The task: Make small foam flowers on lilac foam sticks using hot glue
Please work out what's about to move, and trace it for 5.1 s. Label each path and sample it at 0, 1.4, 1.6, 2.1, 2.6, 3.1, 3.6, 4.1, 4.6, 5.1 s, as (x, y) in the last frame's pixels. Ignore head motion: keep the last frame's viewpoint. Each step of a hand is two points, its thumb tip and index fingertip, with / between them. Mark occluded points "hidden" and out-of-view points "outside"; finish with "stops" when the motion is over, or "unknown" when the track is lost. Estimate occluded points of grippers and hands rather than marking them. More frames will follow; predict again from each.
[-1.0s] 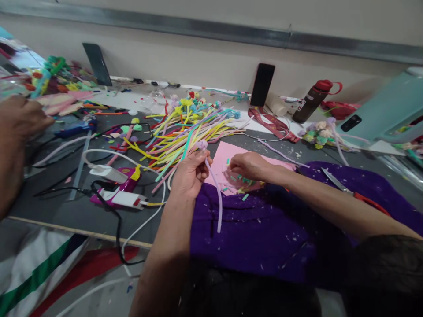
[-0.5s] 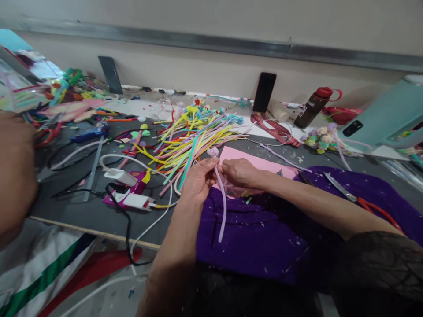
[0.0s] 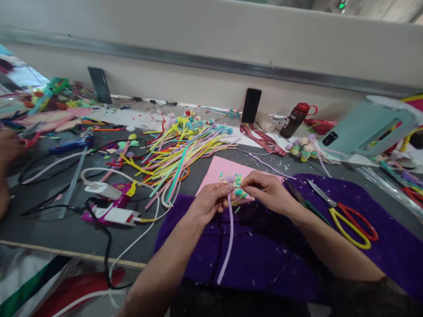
lilac foam stick with flower head: (232, 229) (239, 227) (238, 228) (237, 228) (240, 238) (243, 242) (249, 239) (250, 233) (251, 234) (249, 237)
blue hot glue gun: (270, 197) (270, 197) (270, 197) (270, 197) (267, 198) (295, 189) (287, 206) (279, 211) stops
left hand: (234, 186)/(233, 196) (242, 191)/(240, 197) (242, 192)/(240, 197) (241, 191)/(239, 198) (245, 194)/(242, 204) (244, 195)/(244, 205) (242, 195)/(243, 201) (244, 196)/(245, 201) stops
right hand: (247, 190)/(241, 192) (244, 192)/(245, 196) (246, 194)/(248, 198) (255, 185)/(254, 189) (270, 209)/(275, 199) (296, 201)/(281, 196) (282, 223)/(275, 221) (276, 228)/(276, 225) (276, 226)/(274, 225) (276, 224)/(278, 227)

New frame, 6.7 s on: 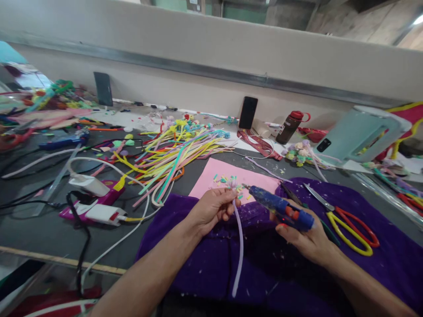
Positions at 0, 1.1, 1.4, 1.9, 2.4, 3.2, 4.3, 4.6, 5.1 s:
lilac foam stick with flower head: (241, 236) (235, 247) (233, 246) (218, 245) (207, 241) (206, 238) (206, 239) (207, 237) (229, 222)
left hand: (239, 193)/(239, 203) (241, 196)/(242, 209) (241, 197)/(241, 210) (244, 204)/(246, 211) (245, 207)/(247, 216) (246, 209)/(247, 217) (245, 209)/(247, 217) (244, 206)/(247, 214) (237, 190)/(244, 194)

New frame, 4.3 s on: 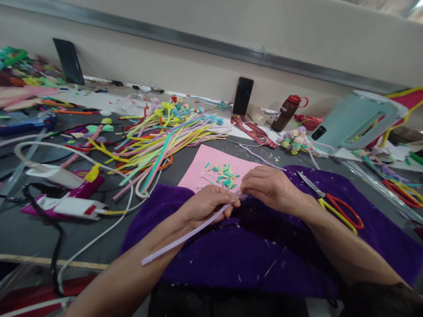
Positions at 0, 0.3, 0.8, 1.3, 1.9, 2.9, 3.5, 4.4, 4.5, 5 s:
lilac foam stick with flower head: (195, 232) (196, 230) (220, 213) (242, 210) (240, 219) (241, 220) (242, 218) (215, 201) (207, 207) (197, 209)
blue hot glue gun: (261, 176) (261, 176) (261, 176) (261, 176) (261, 176) (261, 176) (261, 176) (261, 176) (261, 176) (253, 190)
left hand: (237, 199)/(239, 207) (237, 196)/(239, 204) (229, 180)/(237, 183) (234, 183)/(242, 179) (228, 183)/(230, 165) (231, 189)/(232, 169) (234, 191)/(233, 172) (215, 171)/(214, 174) (211, 169)/(210, 171) (210, 167)/(212, 171)
right hand: (248, 190)/(243, 194) (250, 187)/(242, 191) (245, 185)/(239, 192) (236, 190)/(234, 198) (234, 196)/(238, 209) (235, 197)/(237, 210) (236, 195)/(238, 208) (221, 249)/(226, 253) (225, 248)/(226, 246) (256, 201)/(262, 190)

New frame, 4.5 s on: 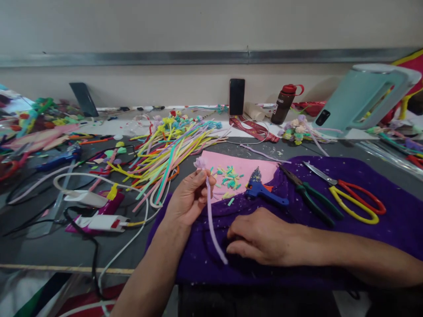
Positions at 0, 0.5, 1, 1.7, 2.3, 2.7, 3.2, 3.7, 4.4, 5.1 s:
lilac foam stick with flower head: (210, 210) (201, 212) (213, 211) (221, 219) (225, 221) stops
blue hot glue gun: (261, 189) (256, 187) (263, 172) (262, 179) (259, 187) (259, 186) (259, 185) (255, 186) stops
left hand: (208, 175)/(210, 176) (208, 173)/(211, 175) (215, 175)/(219, 174) (218, 178)/(224, 179) (221, 180)/(224, 182) (221, 180)/(226, 183) stops
right hand: (232, 246)/(234, 244) (262, 198)/(267, 186) (268, 183)/(267, 179) (267, 197)/(265, 209) (264, 207)/(260, 208) (263, 205)/(262, 207) (263, 205)/(265, 209) (258, 203)/(266, 207) stops

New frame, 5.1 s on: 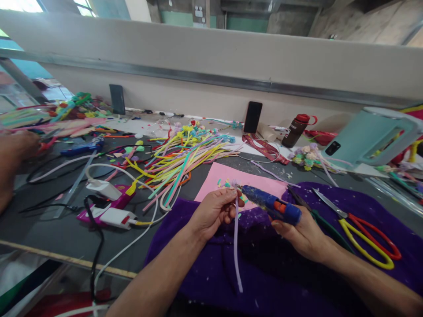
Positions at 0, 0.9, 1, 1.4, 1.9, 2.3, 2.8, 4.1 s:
lilac foam stick with flower head: (236, 235) (234, 233) (232, 229) (221, 217) (213, 210) (206, 208) (221, 223) (240, 211)
left hand: (238, 193)/(242, 197) (237, 193)/(240, 195) (235, 190)/(238, 192) (223, 182)/(226, 183) (213, 179)/(218, 179) (210, 178)/(215, 178) (231, 186)/(233, 194) (243, 191)/(244, 189)
right hand: (272, 221)/(281, 229) (272, 223)/(283, 231) (275, 221)/(283, 224) (273, 207)/(279, 200) (265, 213)/(266, 207) (222, 210)/(226, 207) (241, 194)/(239, 196) (242, 189)/(240, 187)

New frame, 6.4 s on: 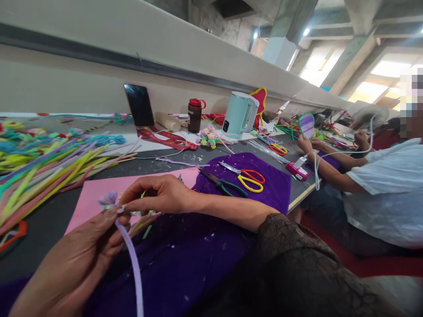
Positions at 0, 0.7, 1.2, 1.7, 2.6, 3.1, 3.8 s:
lilac foam stick with flower head: (130, 247) (132, 248) (129, 271) (102, 303) outside outside outside
small foam petal piece: (121, 210) hidden hidden hidden (142, 222) hidden hidden
right hand: (126, 209)/(124, 207) (129, 209)/(124, 210) (137, 200)/(137, 203) (150, 192)/(148, 193) (141, 210)/(140, 214) (141, 213)/(141, 214) (144, 212)/(144, 217)

